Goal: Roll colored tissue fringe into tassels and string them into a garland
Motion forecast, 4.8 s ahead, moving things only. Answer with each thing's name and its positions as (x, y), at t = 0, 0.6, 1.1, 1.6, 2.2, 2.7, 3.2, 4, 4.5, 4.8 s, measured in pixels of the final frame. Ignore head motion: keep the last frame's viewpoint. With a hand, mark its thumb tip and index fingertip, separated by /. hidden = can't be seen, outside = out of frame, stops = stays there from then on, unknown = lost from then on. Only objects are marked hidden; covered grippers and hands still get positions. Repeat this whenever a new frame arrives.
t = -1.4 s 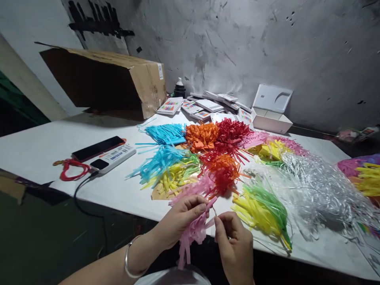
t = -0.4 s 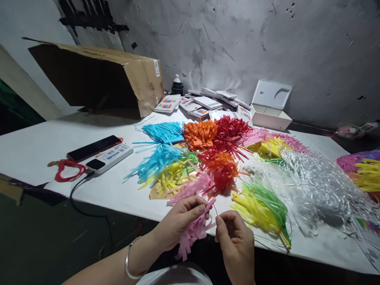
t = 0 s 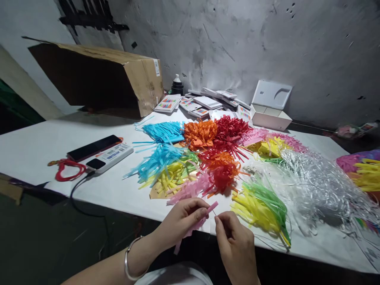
pink tissue tassel: (196, 223) (180, 210) (191, 203) (232, 191) stops
red tissue tassel: (222, 179) (222, 179) (222, 179) (220, 181) (215, 178) (201, 197) (198, 219) (199, 224) (193, 219) (184, 202)
needle with white string: (214, 214) (211, 209) (277, 195) (276, 196) (241, 189) (224, 190) (226, 201) (218, 208) stops
left hand: (212, 211)/(211, 217) (210, 220)/(212, 227) (235, 212)/(240, 213) (229, 178)/(232, 179) (214, 175)/(211, 173) (199, 182)/(203, 180) (215, 200)/(214, 206) (214, 205)/(211, 210) (214, 207)/(212, 207) (214, 212)/(212, 213)
right hand: (217, 220)/(216, 227) (211, 215)/(207, 220) (286, 200)/(286, 208) (274, 195)/(270, 202) (244, 193)/(237, 197) (226, 193)/(222, 198) (227, 209)/(222, 209) (221, 218)/(215, 221) (221, 218)/(214, 227) (219, 215)/(215, 218)

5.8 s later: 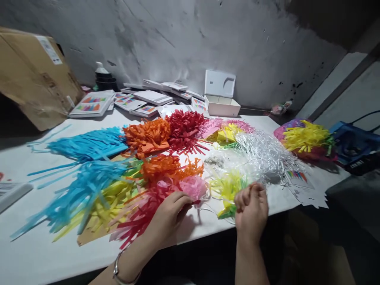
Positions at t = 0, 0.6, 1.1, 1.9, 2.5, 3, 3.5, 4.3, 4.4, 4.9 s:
red tissue tassel: (148, 210) (183, 194) stops
blue tissue tassel: (80, 194) (94, 184) (65, 199) (161, 239) (146, 231) (149, 226) (166, 237) stops
orange tissue tassel: (166, 169) (166, 169) (166, 169) (166, 169) (166, 169) (166, 169) (173, 166) (129, 249) (128, 251) (129, 278)
needle with white string: (252, 186) hidden hidden (173, 220) (183, 220) (207, 211) (207, 205) (184, 219) (180, 221) (157, 235)
left hand: (188, 204)/(194, 206) (81, 179)/(88, 179) (122, 161)/(120, 158) (166, 217)/(175, 220) (177, 226)/(181, 235) (185, 224)/(192, 225) (155, 163)/(163, 159) (137, 235)/(150, 220) (147, 236)/(158, 235) (144, 235)/(157, 233)
right hand: (256, 184)/(250, 188) (192, 198)/(190, 201) (187, 209)/(189, 207) (179, 227)/(172, 228) (181, 220)/(181, 212) (217, 199)/(215, 200) (213, 204)/(210, 207) (162, 231)/(149, 235) (163, 232)/(154, 235) (160, 243)/(150, 247)

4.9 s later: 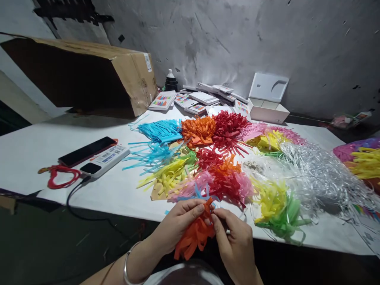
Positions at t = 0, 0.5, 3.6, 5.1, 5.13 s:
orange tissue tassel: (195, 234) (194, 229) (263, 186) stops
needle with white string: (213, 211) (214, 213) (228, 190) (232, 196) (233, 196)
left hand: (206, 207)/(212, 210) (209, 210)/(212, 219) (208, 186)/(213, 176) (224, 176)/(225, 182) (218, 173)/(221, 177)
right hand: (216, 219)/(208, 219) (221, 220)/(212, 221) (232, 198)/(231, 195) (233, 205)/(230, 208) (236, 203)/(233, 206)

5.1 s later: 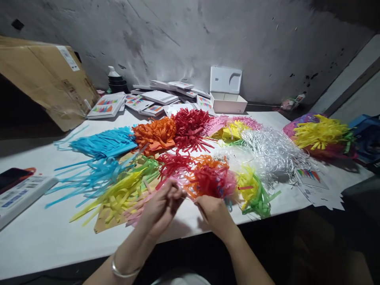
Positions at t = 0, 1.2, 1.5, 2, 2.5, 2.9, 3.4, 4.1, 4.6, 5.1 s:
green tissue tassel: (145, 168) (145, 168) (150, 176) (150, 182) (147, 222) (135, 255) (135, 252) (121, 258) (115, 257) (100, 247)
needle with white string: (192, 199) (171, 203) (180, 197) (173, 209) (171, 209) (164, 233) (163, 230) (163, 228) (164, 226) (164, 224)
left hand: (172, 180)/(173, 184) (160, 193)/(168, 183) (149, 157)/(148, 155) (152, 184)/(163, 189) (121, 221)/(124, 220) (151, 241)/(157, 247) (154, 233)/(163, 231) (151, 231)/(161, 230) (150, 230)/(162, 229) (157, 238)/(167, 232)
right hand: (199, 205)/(196, 208) (179, 200)/(175, 207) (177, 203)/(174, 212) (179, 200)/(175, 204) (178, 207)/(172, 213) (171, 229)/(161, 239) (168, 240)/(161, 241) (166, 237)/(163, 241) (166, 234)/(163, 241) (170, 230)/(172, 220)

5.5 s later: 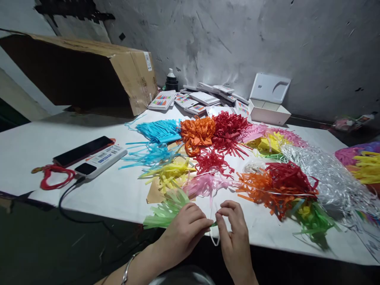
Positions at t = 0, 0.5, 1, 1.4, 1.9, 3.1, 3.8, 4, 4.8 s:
green tissue tassel: (172, 212) (219, 194) stops
yellow tissue tassel: (172, 173) (166, 172) (183, 192) (193, 220) (191, 222) (180, 206) (210, 222) stops
pink tissue tassel: (207, 184) (207, 184) (207, 184) (207, 184) (207, 184) (207, 184) (216, 181) (211, 174) (209, 193)
red tissue tassel: (212, 162) (212, 162) (212, 162) (212, 162) (212, 162) (212, 162) (212, 162) (212, 162) (198, 181)
needle with white string: (217, 211) (254, 204) (219, 206) (209, 208) (211, 208) (212, 207) (300, 218) (301, 217) (223, 194)
left hand: (209, 227)/(217, 227) (189, 167)/(191, 170) (206, 199)/(202, 192) (206, 210)/(204, 203) (207, 211)/(204, 205) (205, 213)/(208, 215) (208, 176)/(210, 178) (205, 165)/(211, 162) (209, 205)/(215, 209)
right hand: (221, 215)/(218, 221) (256, 205)/(253, 207) (221, 218)/(215, 218) (212, 218)/(206, 221) (214, 220)/(209, 223) (213, 215)/(209, 219) (314, 217)/(310, 223) (310, 215)/(306, 218) (222, 197)/(219, 199)

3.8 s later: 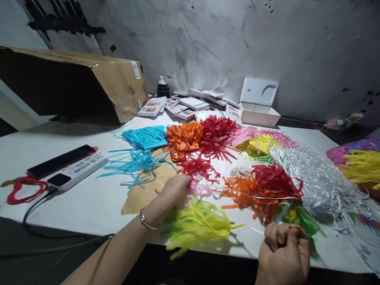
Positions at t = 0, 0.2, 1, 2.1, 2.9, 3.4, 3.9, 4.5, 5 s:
pink tissue tassel: (199, 188) (189, 181) (180, 204) (189, 223) (165, 243) (165, 253) (165, 228) (160, 225) (154, 215)
red tissue tassel: (197, 168) (197, 168) (176, 190) (178, 180) (148, 171) stops
needle with white string: (279, 226) (280, 224) (195, 203) (223, 221) (192, 224) (190, 227) (187, 227) (190, 225) (193, 218)
left hand: (190, 183)/(192, 186) (181, 172)/(188, 169) (178, 216)/(187, 220) (165, 179)/(175, 179) (178, 220)/(185, 228) (179, 222)/(185, 228) (179, 224)/(185, 223) (181, 223)/(188, 222) (182, 233)/(191, 231)
right hand: (293, 224)/(289, 232) (289, 222)/(286, 226) (192, 206)/(192, 209) (223, 228)/(223, 232) (194, 234)/(188, 231) (192, 239)/(186, 237) (190, 240)/(183, 237) (193, 237)/(184, 236) (190, 226)/(190, 224)

